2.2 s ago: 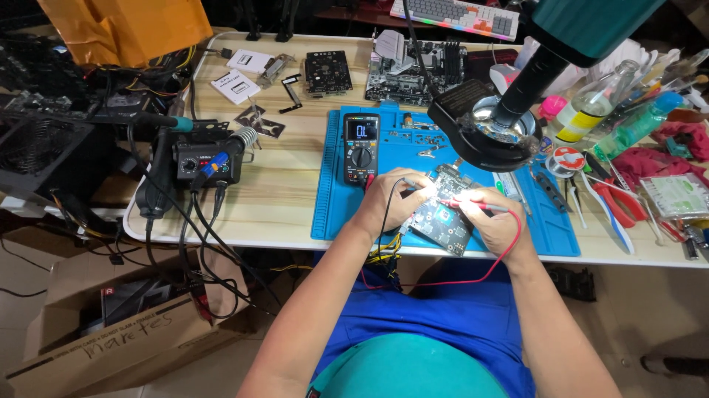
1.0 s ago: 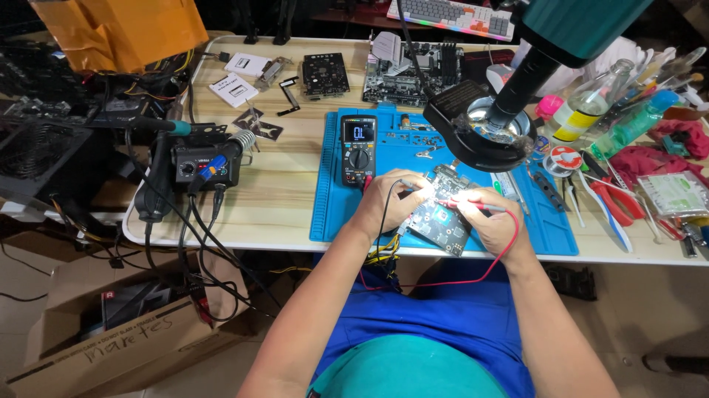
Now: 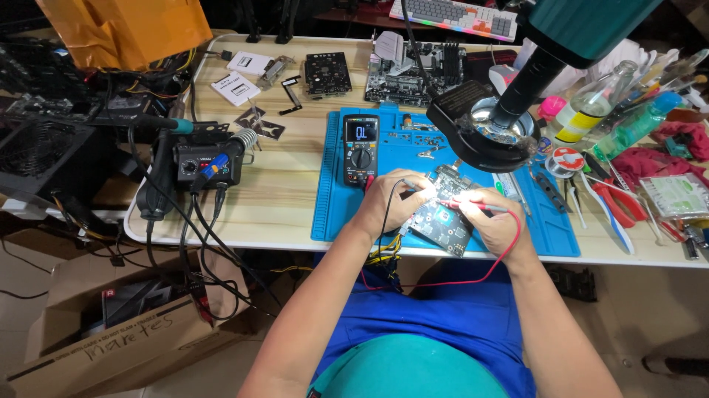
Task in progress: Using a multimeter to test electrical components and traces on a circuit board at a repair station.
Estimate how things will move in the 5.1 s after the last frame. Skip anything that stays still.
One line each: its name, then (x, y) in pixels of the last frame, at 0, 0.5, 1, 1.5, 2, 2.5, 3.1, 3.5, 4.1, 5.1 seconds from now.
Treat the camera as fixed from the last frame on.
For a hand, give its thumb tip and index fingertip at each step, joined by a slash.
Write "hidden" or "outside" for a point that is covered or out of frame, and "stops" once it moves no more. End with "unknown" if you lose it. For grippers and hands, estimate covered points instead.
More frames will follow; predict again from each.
red multimeter probe: (480, 206) (480, 206) (480, 207) (479, 205) (480, 205) (490, 203) (482, 200) (482, 204) (476, 205) (493, 199)
black multimeter probe: (412, 185) (412, 185) (414, 185) (415, 186) (417, 187) (416, 187) (423, 190) (423, 193) (427, 191) (417, 196)
right hand: (457, 207)/(466, 203) (457, 207)/(467, 203) (455, 206)/(465, 203) (457, 205)/(466, 202) (458, 206)/(468, 203) (467, 199)/(469, 197) (460, 193)/(461, 184) (456, 198)/(459, 189) (451, 204)/(455, 195) (465, 191)/(470, 192)

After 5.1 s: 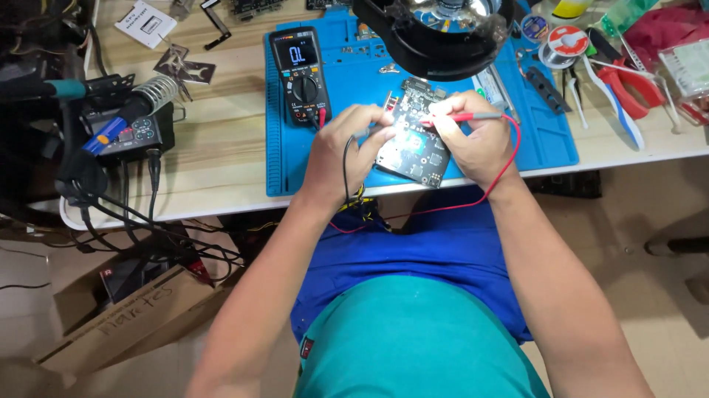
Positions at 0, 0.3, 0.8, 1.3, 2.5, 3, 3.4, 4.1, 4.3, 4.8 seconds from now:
red multimeter probe: (468, 116) (464, 120) (453, 125) stops
black multimeter probe: (371, 130) (383, 101) (386, 103) (387, 103) (390, 98) (391, 98) (395, 97) stops
left hand: (393, 129)/(392, 124) (402, 108)/(397, 104) (400, 120)/(394, 113) (395, 118)/(392, 111) (398, 116)/(394, 109) (398, 115)/(394, 109) (401, 116)/(395, 112) stops
right hand: (433, 112)/(439, 112) (428, 118)/(438, 118) (417, 127)/(428, 123) (424, 125)/(424, 116) (422, 122)/(430, 118) stops

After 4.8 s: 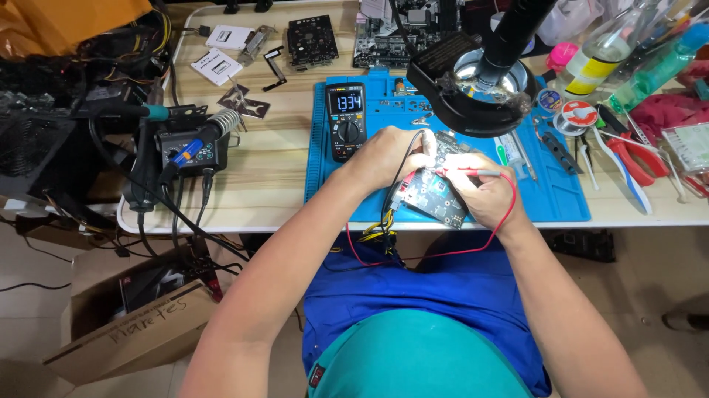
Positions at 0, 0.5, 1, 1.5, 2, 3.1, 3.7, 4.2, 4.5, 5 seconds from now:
red multimeter probe: (470, 172) (403, 227) (319, 296) (354, 302) (503, 156) (500, 145) (498, 146) (492, 155) (493, 161) (483, 165)
black multimeter probe: (425, 144) (369, 153) (386, 158) (385, 158) (389, 158) (393, 166) (399, 160) (392, 159) stops
left hand: (429, 162)/(423, 158) (389, 143)/(395, 135) (400, 153)/(403, 144) (410, 158)/(408, 146) (414, 161)/(416, 150) (416, 173)/(414, 165) (420, 166)/(419, 161) stops
right hand: (445, 170)/(451, 167) (393, 247)/(381, 229) (304, 277)/(297, 272) (332, 299)/(316, 292) (489, 152)/(489, 145) (479, 143)/(480, 140) (480, 145)/(481, 137) (474, 151)/(475, 144) (473, 154)/(470, 149) (451, 164)/(453, 160)

